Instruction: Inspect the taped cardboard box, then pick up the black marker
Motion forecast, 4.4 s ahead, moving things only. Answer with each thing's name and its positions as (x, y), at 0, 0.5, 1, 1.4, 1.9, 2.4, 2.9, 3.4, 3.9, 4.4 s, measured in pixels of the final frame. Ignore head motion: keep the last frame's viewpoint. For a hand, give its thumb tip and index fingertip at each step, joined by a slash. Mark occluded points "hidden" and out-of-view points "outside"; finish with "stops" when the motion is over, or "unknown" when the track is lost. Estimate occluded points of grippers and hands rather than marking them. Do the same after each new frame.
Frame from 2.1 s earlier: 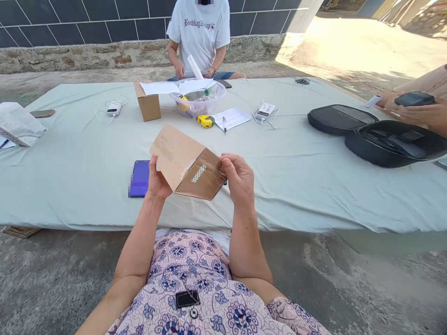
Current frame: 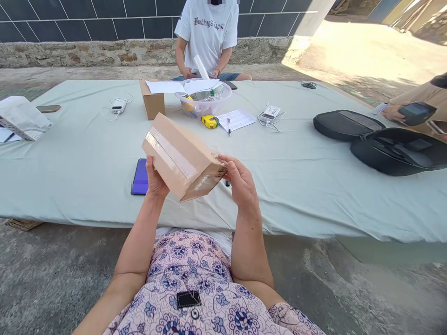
taped brown cardboard box: (184, 158) (188, 155) (206, 153) (203, 159) (202, 171) (198, 173) (200, 175) (198, 174) (201, 161) (195, 159)
left hand: (148, 152)/(166, 144) (180, 174)/(151, 137) (203, 193)/(184, 157) (172, 165)/(169, 144) (173, 155)/(177, 165) (190, 162)/(173, 171) (190, 164)/(174, 172) (169, 153)/(165, 173) (177, 158)/(175, 144) (162, 152)/(167, 145)
right hand: (228, 161)/(217, 157) (224, 162)/(219, 153) (247, 159)/(235, 154) (240, 158)/(233, 156) (228, 161)/(222, 160) (205, 167)/(215, 165) (207, 166)/(215, 164) (229, 160)/(221, 151) (228, 162)/(229, 141) (206, 191)/(227, 138)

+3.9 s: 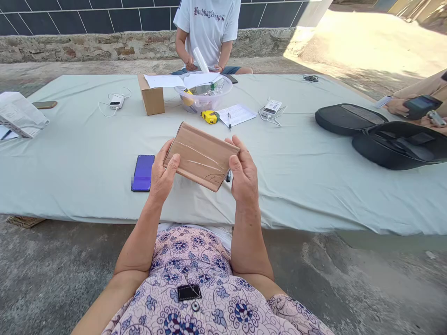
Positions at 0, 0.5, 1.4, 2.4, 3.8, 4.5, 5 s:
taped brown cardboard box: (201, 156) (195, 154) (207, 130) (207, 141) (213, 141) (203, 140) (200, 139)
left hand: (178, 154)/(174, 140) (162, 148)/(166, 141) (180, 164)/(178, 143) (182, 167)/(177, 153) (173, 157)/(174, 147) (160, 148)/(173, 152) (168, 152)/(176, 151)
right hand: (229, 157)/(230, 135) (207, 187)/(228, 133) (229, 163)/(237, 138) (225, 159)/(230, 140) (266, 153)/(228, 150) (264, 153)/(227, 157) (232, 158)/(227, 156)

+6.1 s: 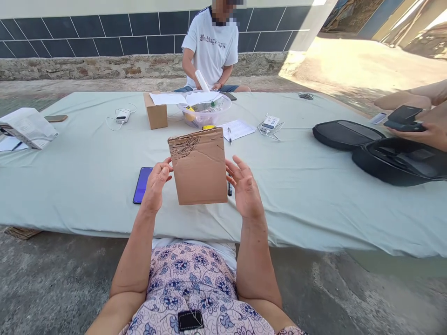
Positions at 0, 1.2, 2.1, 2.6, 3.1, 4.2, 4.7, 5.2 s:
taped brown cardboard box: (199, 166) (198, 159) (193, 156) (204, 156) (199, 156) (205, 157) (207, 156) (204, 161)
left hand: (168, 166)/(172, 172) (179, 172)/(176, 153) (168, 164)/(185, 157) (177, 164)/(175, 156) (172, 165)/(180, 156) (185, 171)/(183, 158) (187, 174)/(187, 166) (180, 171)/(180, 164)
right hand: (248, 173)/(231, 157) (241, 178)/(237, 151) (198, 191)/(227, 151) (212, 179)/(224, 152) (209, 181)/(219, 152) (240, 172)/(219, 158) (240, 168)/(224, 167) (222, 172)/(221, 162)

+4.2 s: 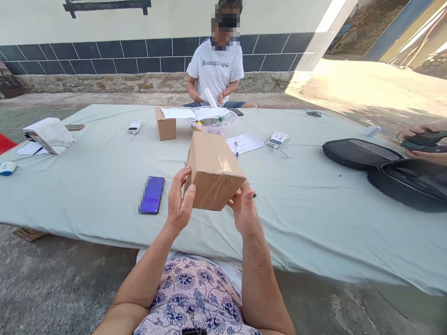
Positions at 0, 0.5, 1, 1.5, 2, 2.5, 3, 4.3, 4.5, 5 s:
taped brown cardboard box: (213, 170) (215, 170) (212, 174) (199, 181) (205, 180) (209, 178) (209, 180) (222, 194) (216, 195) (217, 196)
left hand: (193, 183)/(192, 170) (196, 186)/(196, 178) (189, 183)/(188, 176) (169, 170)/(168, 165) (180, 172)/(178, 171) (179, 174)/(175, 175) (189, 178)/(180, 168) (191, 180)/(190, 186) (180, 175)/(184, 191) (188, 180)/(184, 189)
right hand: (249, 187)/(227, 172) (249, 183)/(232, 182) (230, 186)/(229, 176) (220, 195)/(223, 174) (231, 185)/(227, 172) (215, 208)/(242, 165) (220, 208)/(239, 167) (255, 188)/(247, 169) (245, 190)/(240, 173) (250, 188)/(244, 172)

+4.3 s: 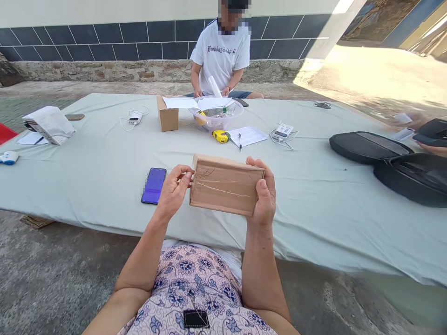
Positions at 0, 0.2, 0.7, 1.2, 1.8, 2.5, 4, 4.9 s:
taped brown cardboard box: (226, 184) (219, 185) (220, 186) (231, 183) (229, 183) (219, 183) (211, 166) (211, 164)
left hand: (194, 170)/(193, 176) (183, 164)/(186, 182) (190, 170)/(187, 180) (211, 198)/(201, 169) (208, 196)/(194, 172) (194, 175)/(186, 163) (190, 170)/(182, 167) (207, 175)/(182, 169)
right hand: (259, 178)/(252, 160) (249, 181)/(244, 163) (255, 178)/(249, 163) (272, 175)/(266, 163) (276, 179)/(262, 162) (257, 180)/(250, 165) (236, 177)/(233, 160) (218, 179)/(235, 160)

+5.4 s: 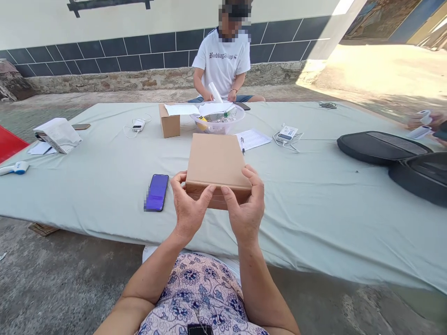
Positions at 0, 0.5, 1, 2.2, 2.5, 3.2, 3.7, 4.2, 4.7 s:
taped brown cardboard box: (218, 170) (216, 170) (212, 171) (212, 162) (213, 165) (218, 160) (223, 152) (228, 153) (220, 157)
left hand: (212, 184)/(187, 176) (204, 181)/(185, 174) (210, 184)/(182, 175) (211, 184)/(182, 173) (213, 185)/(183, 175) (210, 188)/(189, 176) (206, 188)/(189, 170) (206, 190)/(194, 164) (201, 184)/(188, 172)
right hand: (223, 185)/(241, 170) (242, 184)/(242, 167) (227, 187)/(233, 172) (229, 189)/(233, 171) (227, 189)/(233, 173) (234, 188)/(242, 173) (242, 185)/(251, 171) (248, 184)/(259, 171) (242, 184)/(250, 170)

